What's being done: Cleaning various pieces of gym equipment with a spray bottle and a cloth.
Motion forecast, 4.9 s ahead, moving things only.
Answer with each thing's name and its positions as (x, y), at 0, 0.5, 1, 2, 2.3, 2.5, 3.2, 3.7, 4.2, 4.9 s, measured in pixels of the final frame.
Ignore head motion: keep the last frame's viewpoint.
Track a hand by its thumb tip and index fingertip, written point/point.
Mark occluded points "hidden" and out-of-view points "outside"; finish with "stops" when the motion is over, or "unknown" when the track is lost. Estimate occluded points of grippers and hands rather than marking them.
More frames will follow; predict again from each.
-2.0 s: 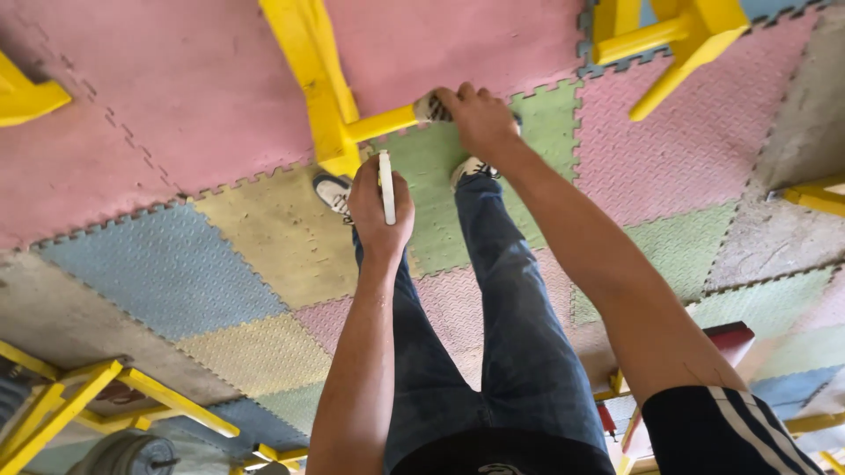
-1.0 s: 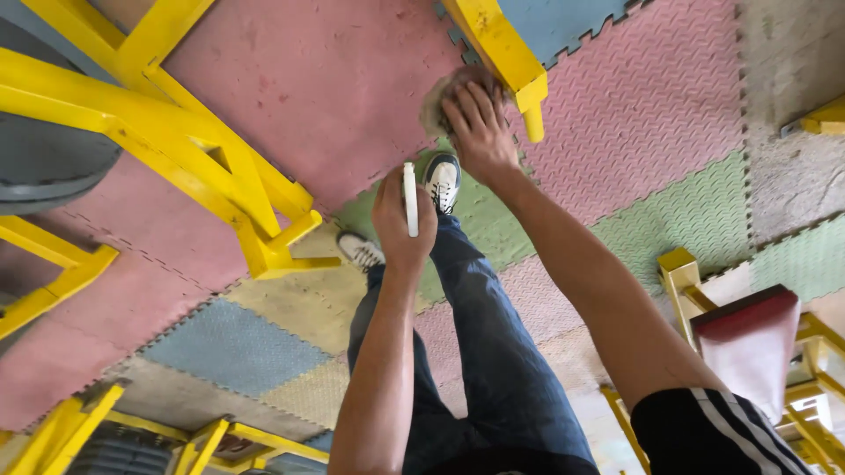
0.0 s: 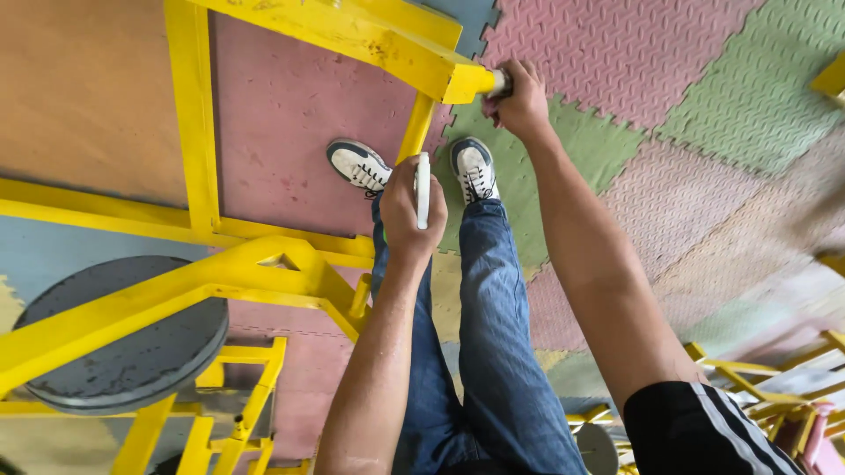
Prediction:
green spray bottle with white nozzle: (422, 193) (404, 186) (340, 190) (257, 195) (266, 195) (269, 204) (284, 214) (238, 230) (230, 219) (202, 204)
checkered cleaning cloth: (498, 90) (505, 86) (413, 77) (351, 65) (256, 19) (313, 35) (316, 10) (224, 6) (290, 44) (278, 42)
left hand: (428, 177)/(421, 156) (415, 170)/(412, 148) (352, 167)/(331, 138) (256, 170)/(233, 150) (258, 168)/(249, 161) (260, 180)/(257, 175) (277, 196)/(271, 189) (224, 207)/(220, 200) (222, 193)/(215, 181) (196, 175)/(185, 157)
right hand: (491, 109)/(496, 71) (493, 100)/(508, 60) (419, 96)/(412, 40) (378, 105)/(340, 81) (292, 55)/(249, 40) (347, 79)/(313, 54) (354, 36)/(331, 19) (269, 32)/(219, 16) (327, 74)/(274, 49) (311, 78)/(264, 33)

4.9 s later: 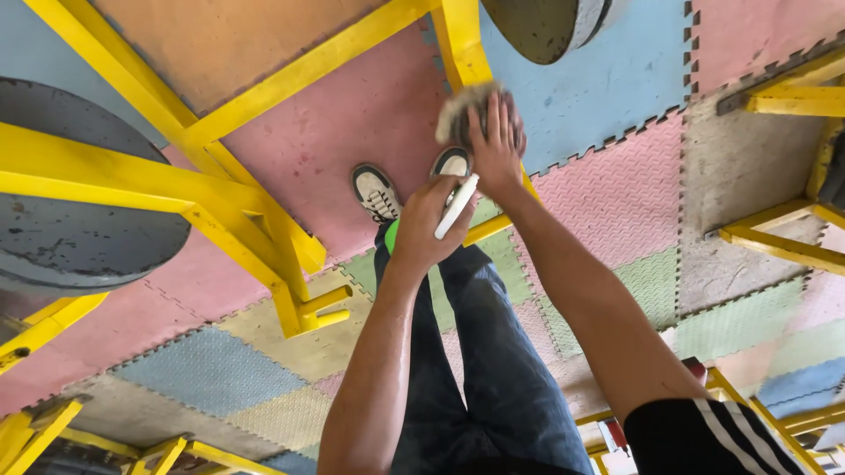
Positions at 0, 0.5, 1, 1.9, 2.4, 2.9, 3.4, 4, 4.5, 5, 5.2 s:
green spray bottle with white nozzle: (450, 211) (455, 215) (476, 199) (509, 164) (480, 168) (378, 139) (231, 57) (179, 44) outside outside outside
checkered cleaning cloth: (474, 116) (495, 164) (479, 81) (487, 114) (492, 118) (465, 73) outside outside outside hidden outside
left hand: (474, 198)/(472, 181) (479, 200)/(476, 184) (495, 190)/(494, 175) (524, 162)/(522, 149) (509, 144)/(506, 123) (407, 120)/(409, 92) (268, 28)/outside (213, 10)/outside outside outside unknown
right hand: (469, 149)/(473, 106) (496, 192)/(480, 158) (496, 83)/(478, 81) (495, 122)/(482, 130) (507, 124)/(506, 105) (460, 87)/(477, 63) outside outside outside unknown

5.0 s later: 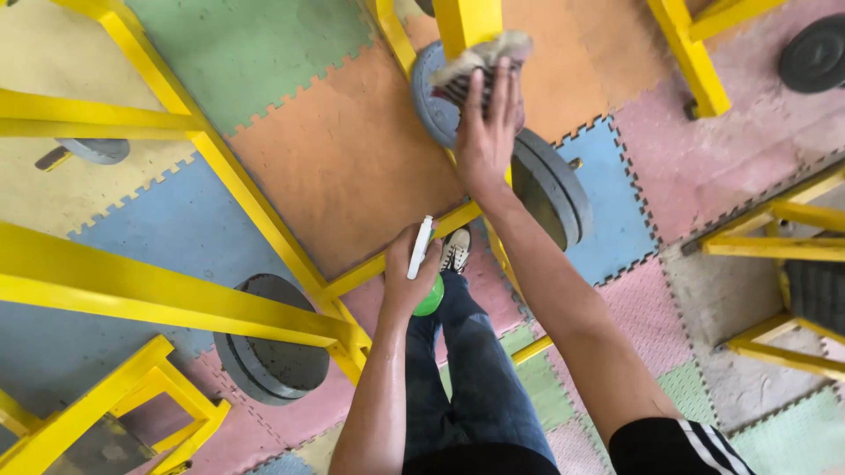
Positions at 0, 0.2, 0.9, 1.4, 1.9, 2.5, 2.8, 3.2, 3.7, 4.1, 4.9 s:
green spray bottle with white nozzle: (421, 259) (430, 250) (451, 258) (414, 111) (269, 30) outside outside outside outside outside outside
checkered cleaning cloth: (477, 71) (481, 121) (499, 151) (510, 146) outside (467, 65) outside (475, 94) outside outside outside
left hand: (435, 241)/(431, 226) (445, 229)/(441, 212) (470, 223)/(462, 201) (435, 100)/(425, 62) (289, 45)/outside (247, 14)/outside outside outside outside outside outside
right hand: (475, 118)/(483, 80) (484, 162)/(470, 122) (511, 166)/(507, 120) (514, 154)/(526, 115) outside (446, 90)/(514, 54) outside (462, 110)/(521, 67) outside outside outside

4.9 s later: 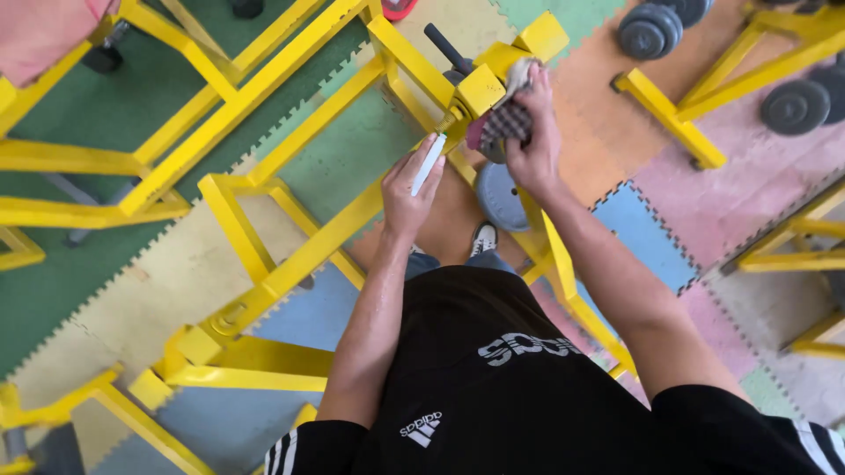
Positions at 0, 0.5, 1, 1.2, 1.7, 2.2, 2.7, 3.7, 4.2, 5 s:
green spray bottle with white nozzle: (426, 166) (418, 167) (415, 171) (416, 173) (430, 183) (428, 186) (413, 209) (305, 303) (294, 305) (297, 302)
checkered cleaning cloth: (507, 116) (523, 168) (501, 131) (486, 173) (470, 151) (515, 136) (388, 123) (314, 249) (382, 176) (387, 165)
left hand: (441, 160)/(432, 136) (437, 166)/(423, 138) (426, 164)/(418, 135) (426, 163)/(417, 136) (437, 174)/(431, 143) (437, 178)/(432, 151) (425, 195)/(412, 174) (312, 286)/(300, 272) (301, 296)/(286, 279) (308, 293)/(296, 275)
right hand: (516, 137)/(517, 102) (515, 187)/(550, 153) (497, 169)/(487, 127) (498, 196)/(492, 156) (456, 166)/(473, 133) (519, 141)/(510, 99) (416, 127)/(409, 103) (319, 266)/(301, 245) (363, 179)/(382, 180) (374, 172)/(398, 171)

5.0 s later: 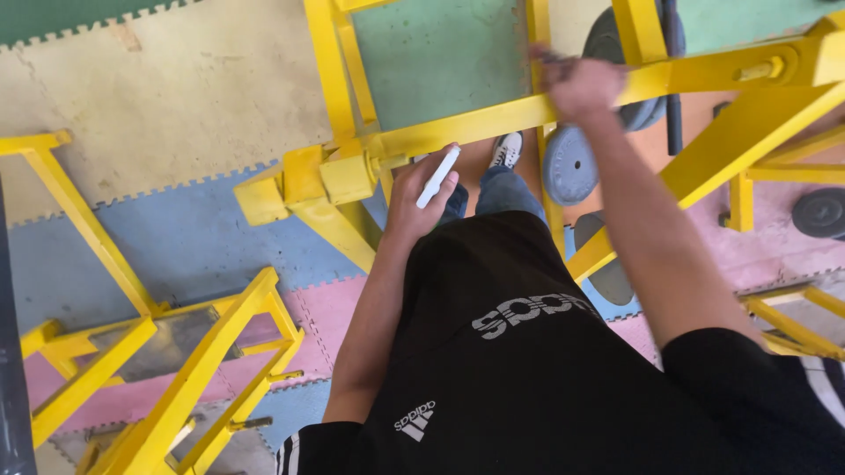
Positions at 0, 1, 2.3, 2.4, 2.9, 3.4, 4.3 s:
green spray bottle with white nozzle: (437, 178) (532, 148) (626, 154) (624, 161) (649, 249) (644, 376) (675, 434)
checkered cleaning cloth: (557, 71) (542, 100) (720, 145) (696, 166) (603, 289) (569, 381) (596, 458)
left hand: (456, 175)/(452, 147) (549, 145)/(550, 115) (649, 160)/(659, 147) (647, 169)/(658, 157) (656, 265)/(672, 261) (642, 391)/(653, 390) (666, 447)/(667, 450)
right hand: (543, 72)/(558, 85) (539, 103)/(549, 74) (689, 157)/(757, 150) (672, 177)/(726, 173) (595, 298)/(613, 291) (566, 384)/(581, 383) (594, 459)/(603, 468)

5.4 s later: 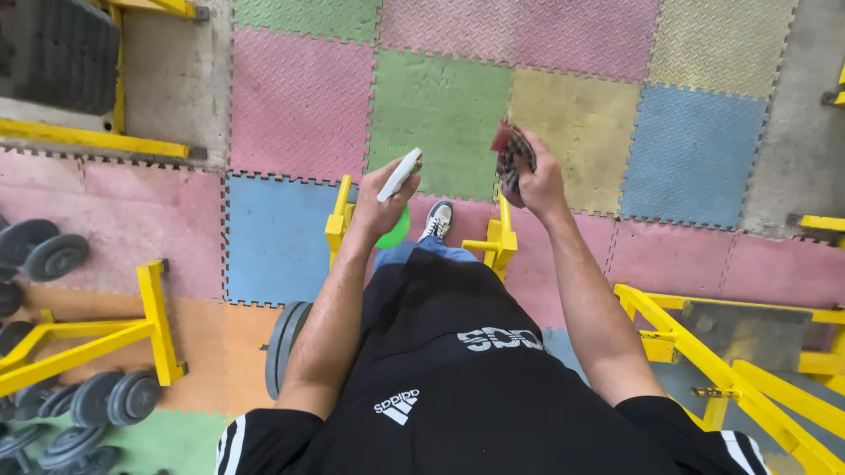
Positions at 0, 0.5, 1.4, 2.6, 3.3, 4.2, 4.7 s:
green spray bottle with white nozzle: (396, 189) (382, 89) outside outside outside outside outside
checkered cleaning cloth: (512, 158) (525, 77) outside outside outside outside outside
left hand: (417, 175)/(415, 157) (404, 71)/(404, 50) outside outside outside outside outside
right hand: (515, 154)/(515, 128) (534, 74)/(534, 44) outside outside outside outside outside

